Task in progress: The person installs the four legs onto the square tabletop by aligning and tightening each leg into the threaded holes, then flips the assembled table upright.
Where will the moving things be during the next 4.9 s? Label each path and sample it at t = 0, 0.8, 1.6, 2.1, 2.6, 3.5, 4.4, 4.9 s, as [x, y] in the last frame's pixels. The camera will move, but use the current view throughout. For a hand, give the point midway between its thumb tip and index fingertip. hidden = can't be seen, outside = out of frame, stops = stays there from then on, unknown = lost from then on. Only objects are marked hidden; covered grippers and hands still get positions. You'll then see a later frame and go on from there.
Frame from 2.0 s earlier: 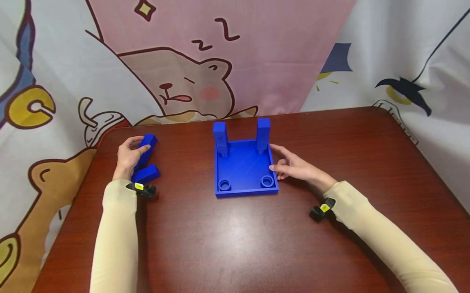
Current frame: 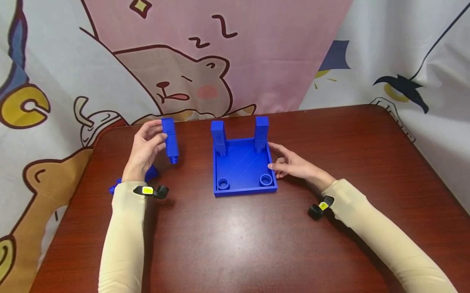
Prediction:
blue table leg: [171, 140] [197, 145] [230, 156] [254, 159] [268, 162] [269, 167] stops
left hand: [169, 128] [197, 136] [232, 148] [254, 150] [270, 154] [272, 155] [277, 156] [278, 156]

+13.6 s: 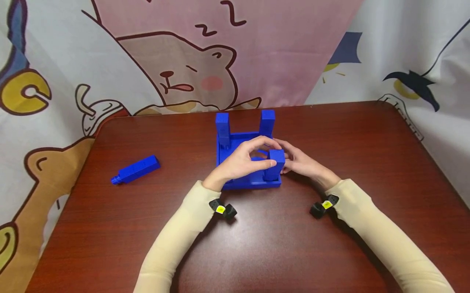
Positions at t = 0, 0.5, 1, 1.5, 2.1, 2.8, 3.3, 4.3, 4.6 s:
blue table leg: [274, 165] [274, 165] [274, 162] [271, 155] stops
left hand: [284, 157] [283, 157] [283, 154] [280, 145] [235, 149] [189, 143] [162, 147] [159, 159] [159, 158]
right hand: [281, 152] [280, 151] [280, 149] [279, 143] stops

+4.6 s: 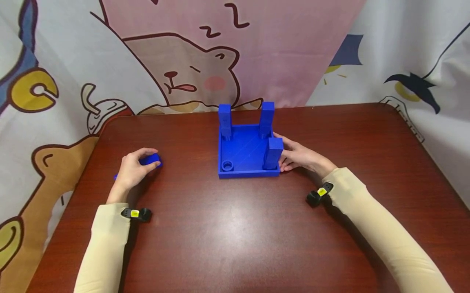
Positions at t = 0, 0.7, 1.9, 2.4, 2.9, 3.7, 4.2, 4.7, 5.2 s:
blue table leg: [145, 164] [151, 157] [195, 151] [210, 146] [224, 146] [231, 151] stops
left hand: [162, 157] [160, 144] [196, 136] [207, 132] [221, 132] [229, 141] stops

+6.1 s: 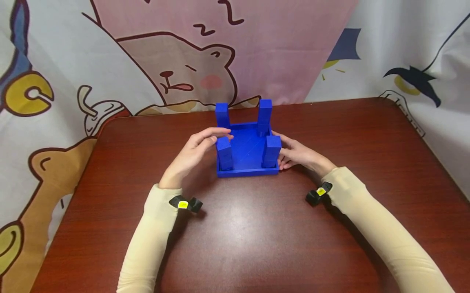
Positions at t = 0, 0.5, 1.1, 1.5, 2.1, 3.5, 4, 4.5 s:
left hand: [228, 135] [229, 143] [230, 143] [230, 138] [227, 144] [225, 142] [227, 144] [229, 143]

